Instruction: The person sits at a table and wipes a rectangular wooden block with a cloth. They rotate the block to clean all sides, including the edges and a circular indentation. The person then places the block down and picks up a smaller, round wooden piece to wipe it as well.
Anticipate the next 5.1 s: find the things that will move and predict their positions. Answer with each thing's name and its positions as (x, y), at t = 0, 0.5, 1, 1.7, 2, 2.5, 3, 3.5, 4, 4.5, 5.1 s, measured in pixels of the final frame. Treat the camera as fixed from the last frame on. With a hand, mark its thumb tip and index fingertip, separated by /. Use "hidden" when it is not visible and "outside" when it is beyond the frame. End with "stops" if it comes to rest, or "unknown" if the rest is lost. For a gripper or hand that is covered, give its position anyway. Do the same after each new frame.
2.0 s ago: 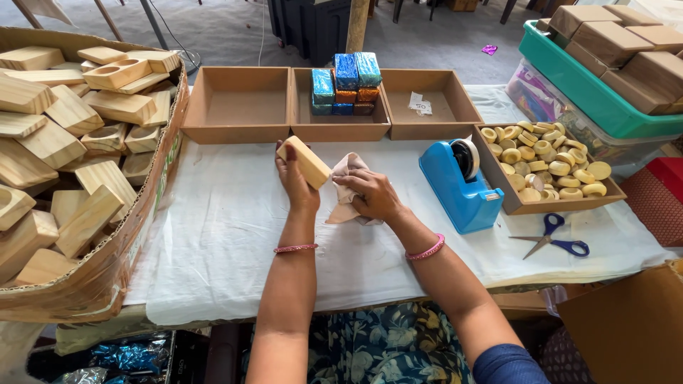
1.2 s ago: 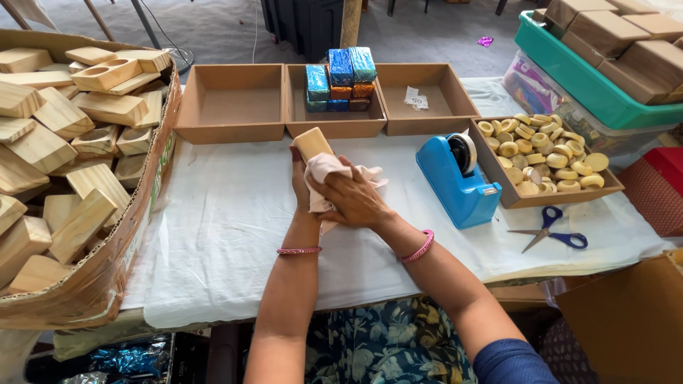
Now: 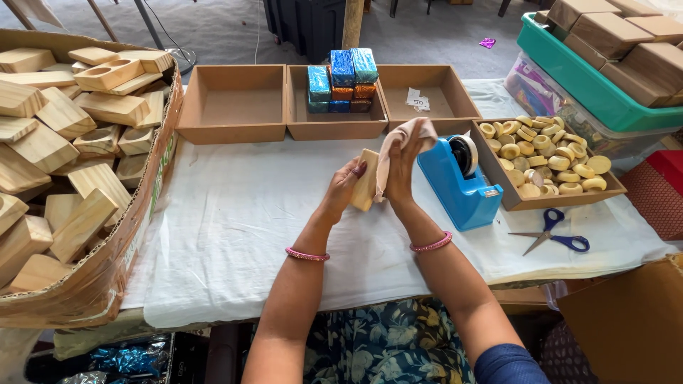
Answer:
wooden block box with swivel lid: (365, 179) (317, 150) (366, 181) (359, 180) (323, 150) (356, 175) (356, 159) (333, 147) (350, 172) (364, 159) (342, 174)
pale pink cloth: (399, 147) (344, 193) (382, 153) (365, 172) (344, 187) (383, 148) (374, 165) (341, 163) (363, 173) (388, 151) (393, 148)
left hand: (360, 163)/(370, 158) (314, 148)/(294, 138) (361, 176)/(354, 157) (353, 166)/(351, 145) (322, 153)/(289, 139) (354, 172)/(354, 161) (359, 171)/(357, 150) (328, 156)/(328, 140) (348, 160)/(338, 140) (355, 170)/(341, 148) (343, 165)/(348, 156)
right hand: (393, 144)/(414, 121) (342, 175)/(338, 149) (382, 150)/(384, 130) (377, 143)/(364, 138) (337, 174)/(338, 158) (379, 150)/(384, 133) (382, 144)/(380, 135) (325, 201)/(323, 170) (373, 151)/(357, 151) (387, 143)/(387, 140) (340, 189)/(339, 158)

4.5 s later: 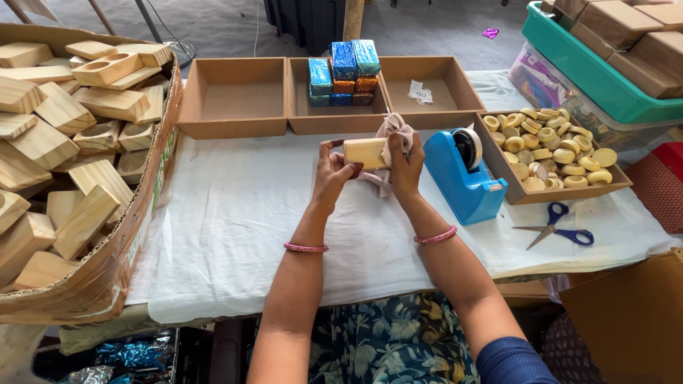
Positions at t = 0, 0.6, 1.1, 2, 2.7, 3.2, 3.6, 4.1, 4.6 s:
wooden block box with swivel lid: (366, 153) (344, 168) (338, 157) (334, 163) (349, 171) (332, 149) (327, 166) (342, 171) (340, 157)
pale pink cloth: (391, 144) (396, 141) (381, 173) (377, 174) (394, 138) (356, 173) (360, 162) (363, 151) (364, 170)
left hand: (357, 164)/(343, 142) (345, 159)/(350, 149) (334, 148)/(341, 141) (313, 146)/(331, 141) (333, 150)/(358, 163) (328, 147)/(332, 144) (332, 146)/(323, 133) (338, 151)/(346, 139) (343, 153)/(343, 138)
right hand: (390, 136)/(390, 133) (342, 183)/(341, 152) (347, 165)/(356, 135) (341, 179)/(346, 151) (391, 147)/(403, 124) (337, 178)/(337, 156) (363, 147)/(359, 150) (360, 154)/(359, 136) (344, 173)/(341, 161)

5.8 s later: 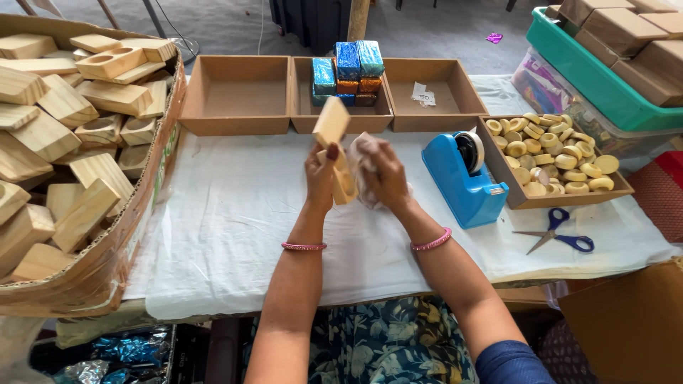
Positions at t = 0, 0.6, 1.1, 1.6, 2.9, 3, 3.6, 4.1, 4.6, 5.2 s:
wooden block box with swivel lid: (339, 171) (333, 170) (341, 169) (352, 192) (306, 166) (309, 167) (364, 180) (329, 154) (359, 184) (310, 170)
pale pink cloth: (365, 165) (363, 187) (363, 190) (381, 166) (345, 185) (359, 188) (379, 165) (383, 144) (388, 169) (389, 157)
left hand: (334, 146)/(337, 138) (319, 146)/(333, 135) (343, 151)/(344, 139) (362, 164)/(367, 164) (260, 156)/(292, 141) (267, 155)/(297, 139) (360, 160)/(366, 151) (318, 144)/(312, 134) (361, 157)/(368, 161) (295, 154)/(311, 151)
right hand: (367, 160)/(365, 142) (353, 184)/(345, 177) (354, 179)/(346, 165) (383, 144)/(386, 127) (335, 192)/(326, 166) (337, 189)/(333, 160) (366, 160)/(388, 125) (357, 168)/(361, 142) (388, 144)/(395, 126) (389, 152)/(401, 123)

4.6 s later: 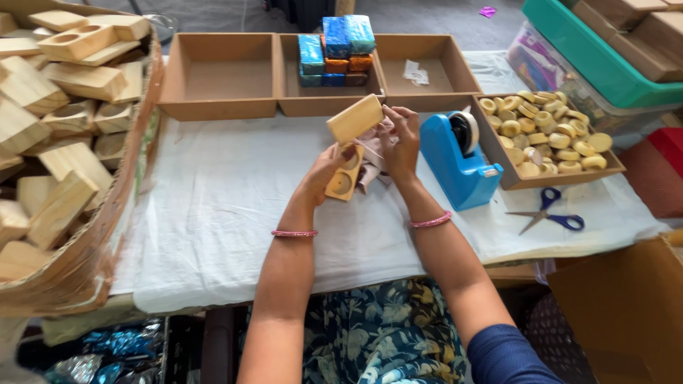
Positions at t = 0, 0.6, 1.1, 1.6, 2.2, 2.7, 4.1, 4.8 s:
wooden block box with swivel lid: (345, 169) (294, 155) (302, 150) (319, 151) (338, 162) (335, 156) (309, 149) (313, 153)
pale pink cloth: (375, 153) (375, 140) (375, 140) (375, 140) (375, 140) (375, 140) (327, 154) (334, 151)
small round wooden piece: hidden hidden hidden (521, 104) (340, 153) (335, 144) hidden hidden
left hand: (347, 141)/(354, 144) (278, 139)/(295, 135) (275, 134)/(304, 132) (304, 132)/(317, 125) (338, 144)/(343, 143) (338, 144)/(343, 138) (288, 132)/(324, 130) (294, 133)/(327, 132)
right hand: (374, 126)/(381, 107) (375, 135)/(388, 104) (558, 134)/(555, 128) (504, 121)/(521, 115) (434, 106)/(444, 94) (554, 132)/(559, 129) (329, 163)/(323, 152) (337, 155)/(333, 141)

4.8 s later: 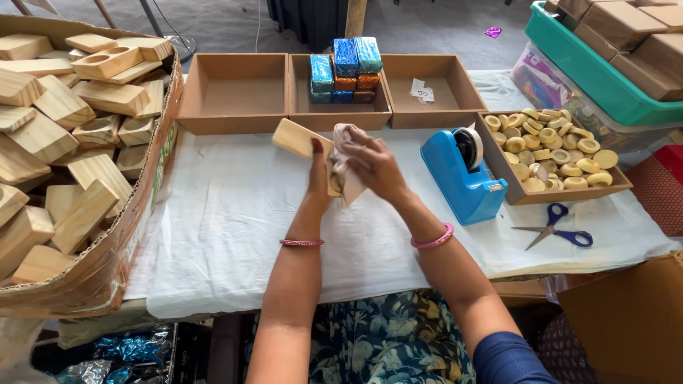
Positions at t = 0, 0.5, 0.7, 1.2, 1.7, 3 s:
wooden block box with swivel lid: (326, 162) (329, 161) (316, 154) (352, 181) (325, 159) (337, 157)
pale pink cloth: (346, 160) (348, 152) (342, 182) (365, 128) (351, 167) (359, 138)
small round wooden piece: hidden hidden (318, 146) (364, 179) hidden hidden
small round wooden piece: (336, 183) (338, 183) (341, 187) (349, 197) (337, 167) hidden
left hand: (307, 142)/(340, 142) (310, 138)/(334, 143) (296, 136)/(328, 141) (363, 162)/(367, 168) (268, 145)/(304, 117) (322, 141)/(328, 136)
right hand: (349, 164)/(345, 150) (351, 168)/(341, 156) (353, 187)/(341, 182) (371, 151)/(354, 136) (332, 173)/(340, 143) (364, 152)/(359, 128)

